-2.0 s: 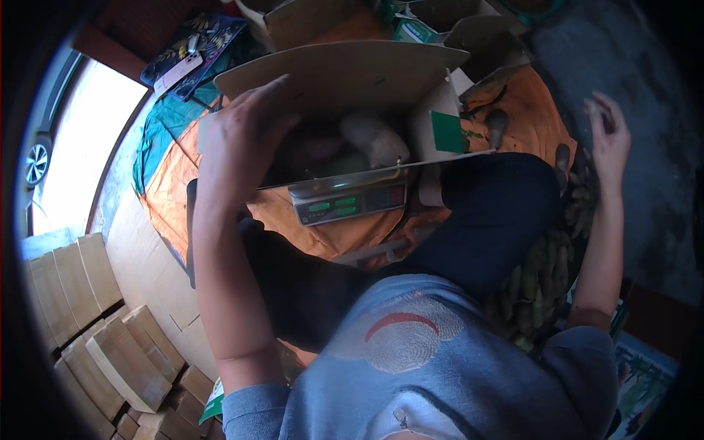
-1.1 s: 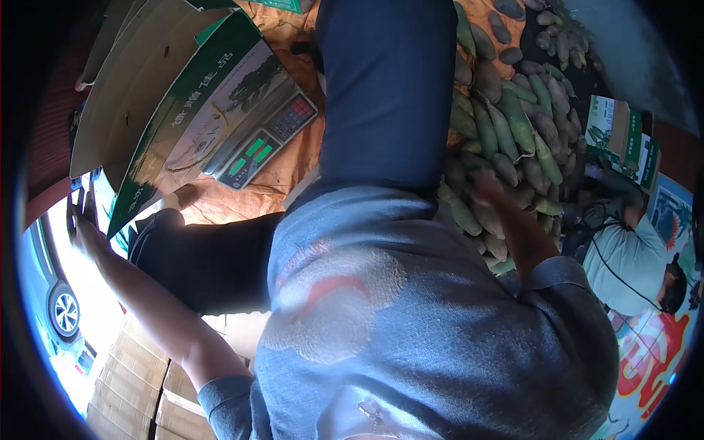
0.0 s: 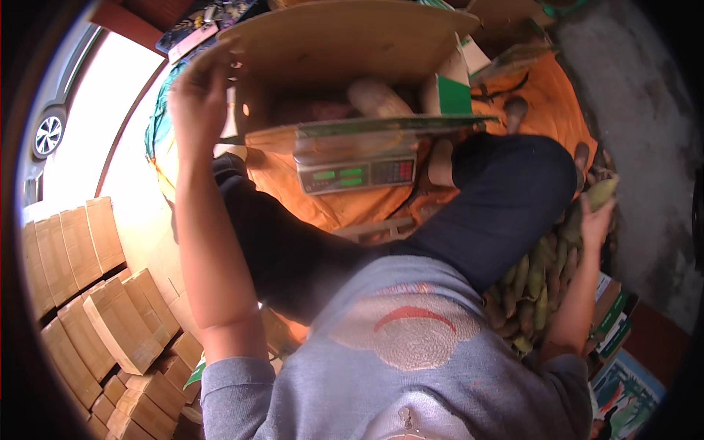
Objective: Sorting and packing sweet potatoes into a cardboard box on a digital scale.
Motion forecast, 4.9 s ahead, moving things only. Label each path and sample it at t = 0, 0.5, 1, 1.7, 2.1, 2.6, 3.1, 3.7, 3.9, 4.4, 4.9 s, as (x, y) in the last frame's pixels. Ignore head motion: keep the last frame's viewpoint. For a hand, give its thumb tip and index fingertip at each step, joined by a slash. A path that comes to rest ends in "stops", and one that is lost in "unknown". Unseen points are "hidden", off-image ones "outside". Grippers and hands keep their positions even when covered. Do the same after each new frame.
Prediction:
green sweet potato with a long root: (600, 195) (368, 27) hidden hidden hidden hidden hidden hidden hidden hidden hidden
large purple sweet potato: hidden hidden hidden hidden hidden hidden hidden hidden hidden (533, 232) (633, 90)
left hand: (228, 58)/(237, 40) (272, 115)/(276, 111) (271, 96)/(274, 95) (210, 56)/(213, 45) (201, 57)/(206, 48) (200, 61)/(205, 53) (193, 63)/(198, 54) (197, 58)/(203, 46) (201, 57)/(206, 46) (201, 58)/(208, 45) (235, 60)/(241, 45)
right hand: (589, 197)/(607, 190) (389, 62)/(383, 13) (312, 95)/(300, 69) (488, 284)/(496, 263) (471, 302)/(482, 287) (477, 310)/(488, 290) (474, 308)/(489, 287) (465, 261)/(478, 246) (465, 262)/(477, 248) (532, 232)/(549, 225) (639, 98)/(649, 75)

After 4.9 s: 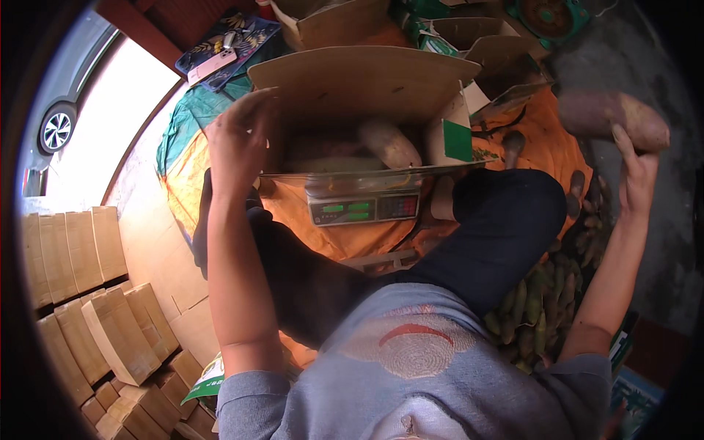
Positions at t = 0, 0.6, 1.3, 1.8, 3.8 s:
large purple sweet potato: (612, 119) (349, 115) (359, 139) stops
left hand: (265, 105)/(270, 90) (295, 121)/(299, 106) (223, 97)/(226, 83) (237, 96)/(227, 82) (193, 88)/(185, 64)
right hand: (614, 129)/(624, 105) (380, 118)/(365, 81) (507, 273)/(504, 274) (484, 308)/(488, 301) (576, 212)/(581, 205)

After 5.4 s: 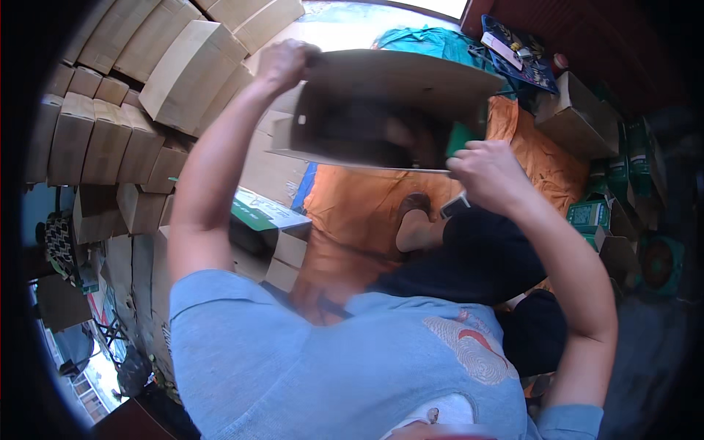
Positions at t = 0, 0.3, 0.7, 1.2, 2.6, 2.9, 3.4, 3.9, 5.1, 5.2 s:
green printed cardboard box: (385, 112) (275, 154) (360, 218) stops
green printed cardboard box: (596, 258) (596, 258) (596, 258) (596, 258) (578, 203) (558, 190) (544, 187) (541, 201) (533, 201) (536, 204)
left hand: (314, 65)/(318, 57) (224, 98)/(224, 94) (194, 103)/(204, 88) (555, 55)/(563, 53) (593, 150)/(587, 133) (548, 132)/(551, 112) (541, 115)/(537, 103) (538, 117)/(534, 107) (522, 103)/(520, 98) (527, 100)/(520, 93)
right hand: (470, 174)/(467, 175) (331, 212)/(330, 211) (565, 216)/(572, 198) (614, 326)/(628, 319) (609, 228)/(608, 229) (579, 196)/(576, 198) (585, 247)/(595, 235) (588, 276)/(590, 271) (520, 381)/(525, 379) (486, 382)/(491, 379)

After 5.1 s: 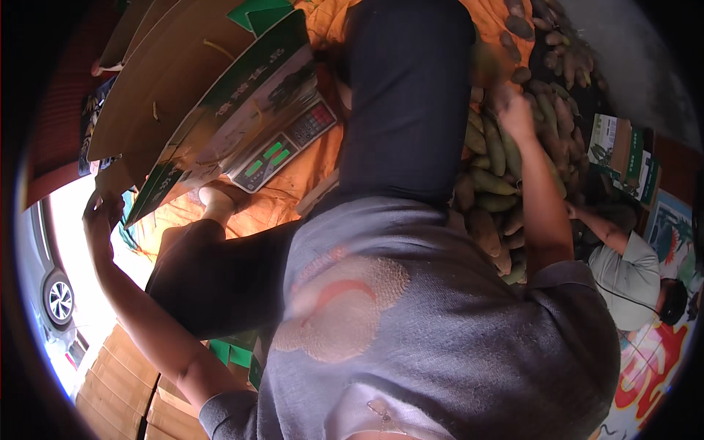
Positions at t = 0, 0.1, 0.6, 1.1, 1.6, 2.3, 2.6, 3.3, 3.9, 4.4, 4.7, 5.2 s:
green printed cardboard box: (209, 115) (212, 109) (207, 97) (207, 97) (207, 97) (207, 97) (207, 97) (207, 97) (211, 98) (214, 119) (218, 110) (214, 91)
brown sweet potato: hidden hidden hidden hidden hidden hidden hidden (511, 86) (190, 122) (221, 148) hidden hidden
left hand: (109, 194)/(109, 185) (104, 191)/(106, 184) (94, 207)/(96, 202) (96, 213)/(96, 207) (93, 219)/(92, 211) (82, 214)/(82, 203) (77, 190)/(76, 177) (76, 143)/(80, 130) (105, 136)/(106, 124) (104, 140)/(108, 129) (104, 139)/(108, 128) (73, 166)/(70, 154)
right hand: (500, 98)/(499, 88) (490, 135)/(489, 126) (449, 208)/(443, 189) (445, 201)/(440, 192) unknown

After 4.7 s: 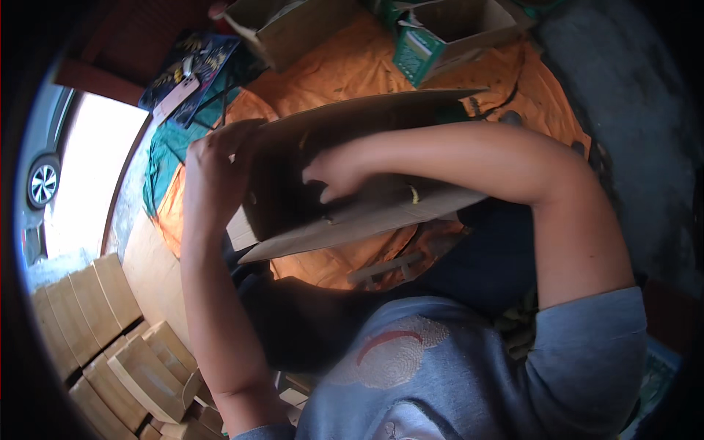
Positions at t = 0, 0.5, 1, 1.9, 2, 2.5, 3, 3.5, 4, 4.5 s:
green printed cardboard box: (357, 176) (362, 155) (362, 155) (362, 155) (362, 155) (362, 155) (362, 155) (362, 155) (347, 176) (350, 169)
thick green sweet potato: hidden hidden (505, 261) (508, 259) (510, 265) (488, 279) (513, 292) (605, 162) (337, 166) (329, 176)
left hand: (251, 133)/(259, 123) (173, 119)/(172, 97) (155, 181)/(149, 162) (143, 228)/(140, 216) (146, 215)/(145, 202) (140, 230)/(138, 215) (138, 184)/(136, 162) (264, 124)/(265, 88) (257, 134)/(261, 124) (259, 134)/(266, 122)
right hand: (329, 199)/(316, 180) (570, 216)/(570, 208) (492, 272)/(500, 263) (508, 259)/(519, 244) (516, 260)/(525, 244) (483, 299)/(502, 280) (509, 286)/(516, 269) (608, 204)/(619, 161) (356, 184)/(352, 144) (354, 172)/(336, 157)

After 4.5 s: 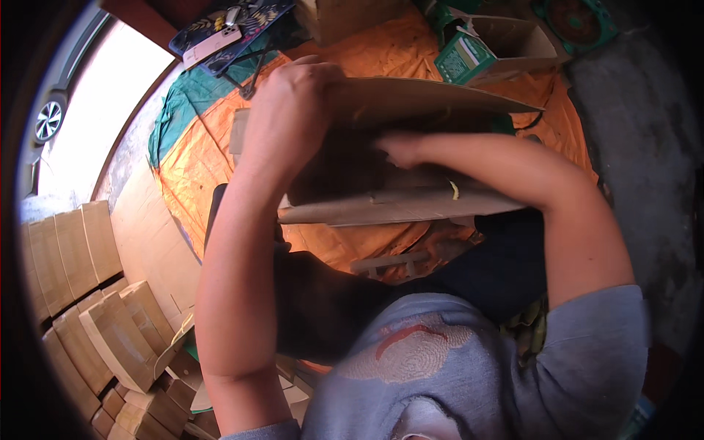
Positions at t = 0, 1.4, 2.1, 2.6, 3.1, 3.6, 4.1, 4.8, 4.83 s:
green printed cardboard box: (391, 152) (399, 135) (399, 135) (399, 135) (399, 135) (404, 159) (401, 158) (416, 142) (416, 142)
thick green sweet potato: (357, 157) hidden hidden hidden (402, 160) hidden hidden hidden hidden
long green sweet potato: hidden hidden hidden (547, 274) (661, 164) (385, 145) hidden hidden hidden
left hand: (329, 87)/(337, 77) (135, 185)/(132, 166) (140, 188)/(142, 174) (154, 117)/(157, 93) (345, 64)/(351, 42) (337, 84)/(343, 77) (337, 81)/(348, 72) (256, 62)/(259, 32) (238, 64)/(237, 37)
right hand: (389, 157)/(372, 139) (518, 295)/(531, 281) (516, 304)/(524, 287) (540, 279)/(556, 272) (668, 178)/(683, 147) (403, 159)/(377, 133) (406, 187)/(390, 176) (620, 203)/(622, 186) (603, 218)/(605, 205)

